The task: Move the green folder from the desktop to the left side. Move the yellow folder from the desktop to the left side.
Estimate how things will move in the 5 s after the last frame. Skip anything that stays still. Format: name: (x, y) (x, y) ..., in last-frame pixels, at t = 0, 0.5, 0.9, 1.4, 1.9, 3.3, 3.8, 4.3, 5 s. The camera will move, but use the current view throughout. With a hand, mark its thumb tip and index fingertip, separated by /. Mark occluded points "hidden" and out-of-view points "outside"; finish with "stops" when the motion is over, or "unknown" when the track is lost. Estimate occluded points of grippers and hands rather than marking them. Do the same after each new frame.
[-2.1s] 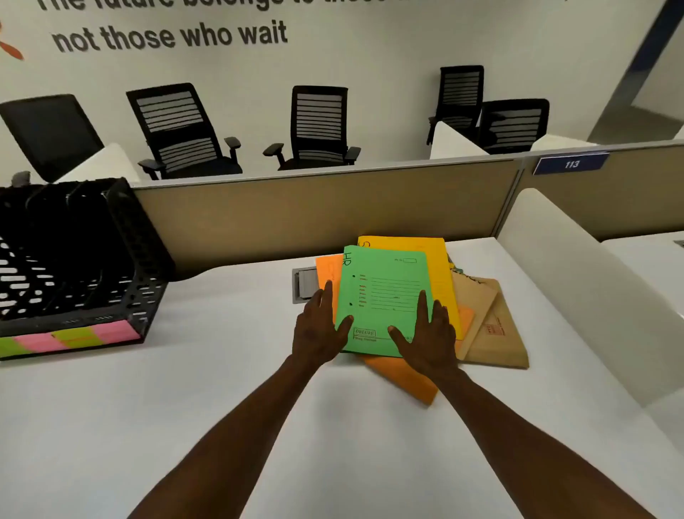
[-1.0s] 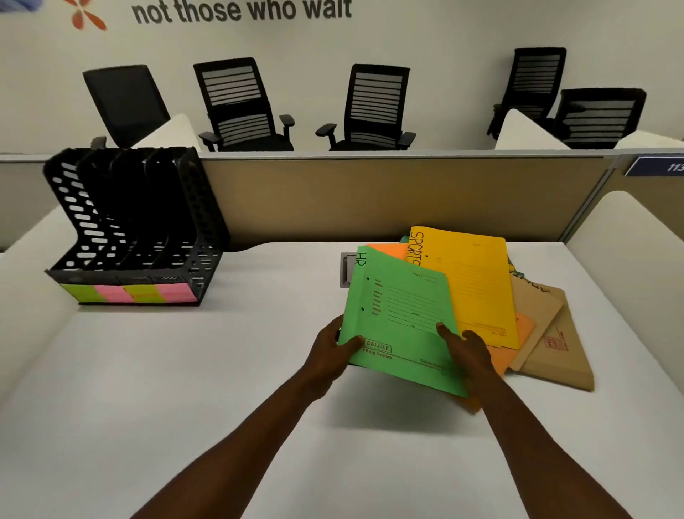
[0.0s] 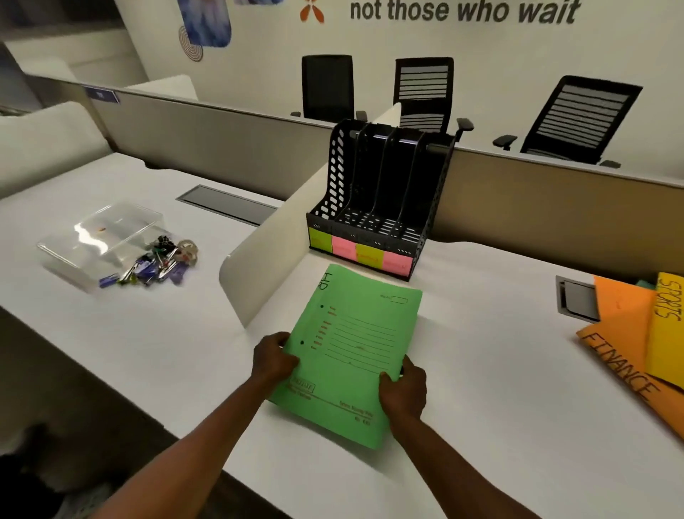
green HR folder: (351, 345) (307, 341) (303, 340) (299, 340) (286, 329) stops
yellow SPORTS folder: (669, 326) (669, 326) (669, 326) (669, 326) (669, 326) (669, 326) (669, 326) outside (670, 358)
orange FINANCE folder: (636, 358) (636, 358) (636, 358) (636, 358) (636, 358) (636, 358) outside outside outside
left hand: (293, 362)/(297, 344) (260, 351)/(244, 332) (268, 354)/(248, 328) (269, 351)/(254, 322) (358, 359)/(353, 323) (679, 435)/(650, 385) outside/(643, 368) outside/(660, 353) outside/(662, 369)
right hand: (381, 376)/(388, 360) (332, 374)/(334, 359) (317, 370)/(330, 357) (318, 396)/(329, 351) (386, 380)/(406, 339) outside outside outside outside

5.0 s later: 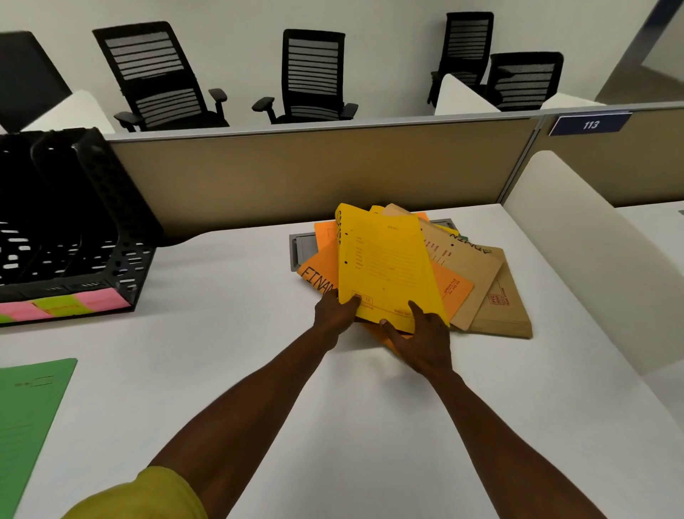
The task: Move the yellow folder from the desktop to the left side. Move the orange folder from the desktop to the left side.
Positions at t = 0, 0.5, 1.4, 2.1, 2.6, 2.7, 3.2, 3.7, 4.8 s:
yellow SPORTS folder: (387, 265) (315, 322) (146, 436) (137, 442) (127, 446) (118, 445) stops
orange FINANCE folder: (449, 289) (449, 289) (449, 289) (449, 289) (449, 289) (449, 289) (449, 289) (449, 289) (340, 317)
left hand: (355, 295)/(348, 293) (252, 365)/(252, 355) (45, 514)/(24, 514) (35, 514)/(14, 487) (111, 458)/(78, 423) (144, 441)/(113, 403) (271, 383)/(254, 339) (331, 355)/(319, 313) (335, 337)/(313, 329)
right hand: (386, 324)/(412, 305) (350, 322)/(376, 320) (159, 452)/(192, 420) (147, 470)/(190, 422) (180, 441)/(207, 390) (197, 432)/(222, 378) (311, 373)/(336, 332) (383, 344)/(418, 315) (371, 356)/(400, 347)

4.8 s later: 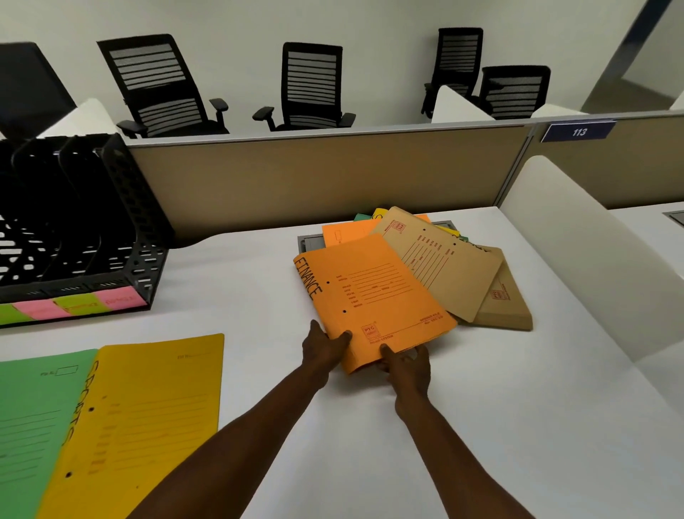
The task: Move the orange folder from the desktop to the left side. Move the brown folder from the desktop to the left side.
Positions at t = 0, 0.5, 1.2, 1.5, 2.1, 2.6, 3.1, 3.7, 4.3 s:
orange FINANCE folder: (369, 297) (353, 322) (347, 350) (333, 379) (312, 404) (298, 409) (300, 412) (293, 412) (293, 412)
left hand: (349, 330)/(327, 324) (316, 358)/(301, 342) (302, 385)/(282, 374) (293, 409)/(261, 385) (264, 437)/(233, 405) (250, 441)/(226, 398) (268, 421)/(241, 379) (375, 362)/(360, 318) (401, 350)/(386, 310)
right hand: (383, 347)/(410, 339) (417, 341)/(428, 342) (389, 348)/(409, 346) (377, 366)/(392, 370) (354, 406)/(373, 397) (324, 420)/(349, 391) (346, 392)/(369, 366) (447, 305)/(477, 303) (457, 299)/(460, 305)

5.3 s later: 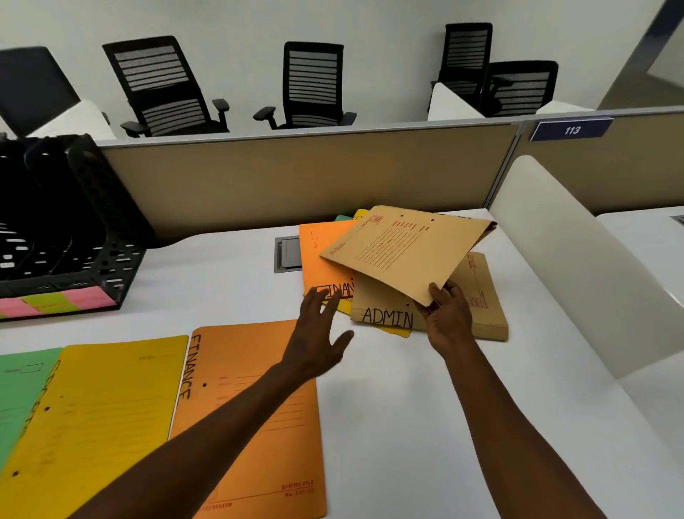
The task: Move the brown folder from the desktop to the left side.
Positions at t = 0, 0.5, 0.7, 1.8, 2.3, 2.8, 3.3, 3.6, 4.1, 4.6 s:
brown ADMIN folder: (404, 248) (376, 312) (375, 354) (401, 419) (400, 407) (398, 412) stops
brown ADMIN folder: (470, 297) (470, 297) (470, 297) (470, 297) (470, 297) (470, 297) (428, 282) (435, 271) (463, 227) (413, 296)
left hand: (351, 329)/(335, 287) (328, 277)/(313, 245) (318, 309)/(314, 289) (349, 418)/(330, 401) (359, 409)/(332, 379) (360, 373)/(330, 336) (379, 369)/(353, 331) (380, 371)/(355, 335) (385, 372)/(360, 336) (403, 330)/(370, 323)
right hand: (429, 287)/(432, 277) (486, 267)/(468, 267) (480, 274)/(463, 282) (430, 406)/(459, 383) (427, 391)/(455, 368) (455, 331)/(496, 321) (485, 315)/(499, 323) (496, 292)/(508, 290) (524, 250)/(534, 243) (468, 350)/(474, 339)

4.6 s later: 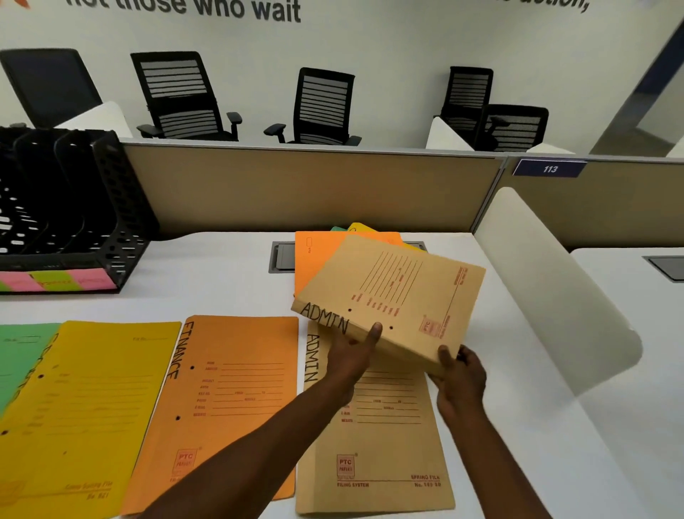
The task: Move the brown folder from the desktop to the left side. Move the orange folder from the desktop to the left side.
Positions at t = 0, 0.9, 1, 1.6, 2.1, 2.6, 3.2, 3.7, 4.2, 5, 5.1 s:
brown ADMIN folder: (391, 296) (388, 388) (393, 393) (385, 400) (382, 400) (380, 401) (386, 398) stops
bright orange FINANCE folder: (321, 254) (321, 254) (321, 254) (321, 254) (321, 254) (321, 254) (321, 254) (346, 251) (340, 241) (304, 308) (297, 315)
left hand: (379, 326)/(352, 321) (360, 385)/(325, 355) (357, 390)/(325, 359) (345, 397)/(318, 367) (342, 384)/(317, 351) (338, 379)/(317, 347) (320, 307)/(299, 290) (309, 287)/(295, 288) (307, 263)/(303, 260) (210, 253)/(219, 253) (212, 265)/(211, 268)
right hand: (437, 351)/(445, 343) (435, 411)/(447, 418) (430, 407)/(453, 395) (400, 416)/(429, 394) (384, 381)/(411, 356) (371, 378)/(394, 358) (353, 307)/(371, 285) (358, 304)/(360, 287) (359, 291)/(353, 270) (339, 261)/(345, 263) (334, 283)/(340, 282)

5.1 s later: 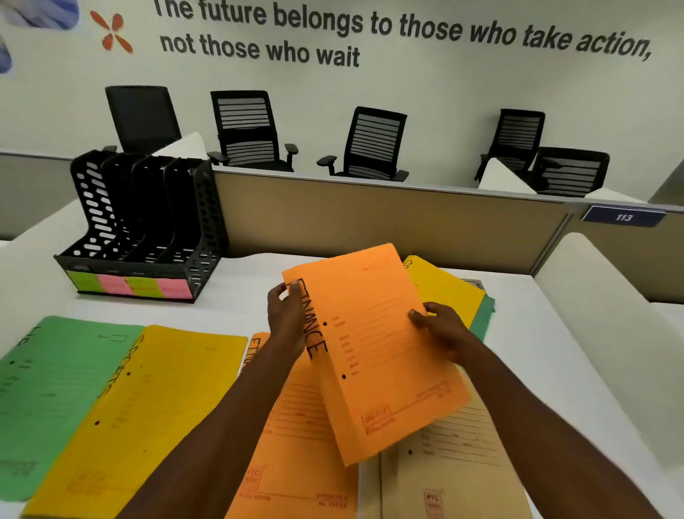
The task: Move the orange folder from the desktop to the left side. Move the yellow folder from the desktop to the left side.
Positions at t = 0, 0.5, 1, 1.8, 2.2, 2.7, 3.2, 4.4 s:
bright orange FINANCE folder: (374, 345) (333, 392) (304, 414) stops
yellow SPORTS folder: (444, 287) (444, 287) (444, 287) (444, 287) (444, 287) (444, 287) (433, 294) (451, 253)
left hand: (297, 287)/(292, 290) (299, 383)/(280, 373) (273, 397)/(252, 386) (292, 400)/(268, 371) (374, 416)/(360, 381) (392, 367)/(376, 338) (390, 329)/(371, 311) (397, 268)/(395, 258)
right hand: (406, 316)/(411, 315) (374, 378)/(387, 368) (329, 417)/(361, 398) (363, 419)/(388, 390) (376, 419)/(398, 387) (415, 360)/(438, 337) (425, 344)/(445, 336) (442, 319)/(461, 320)

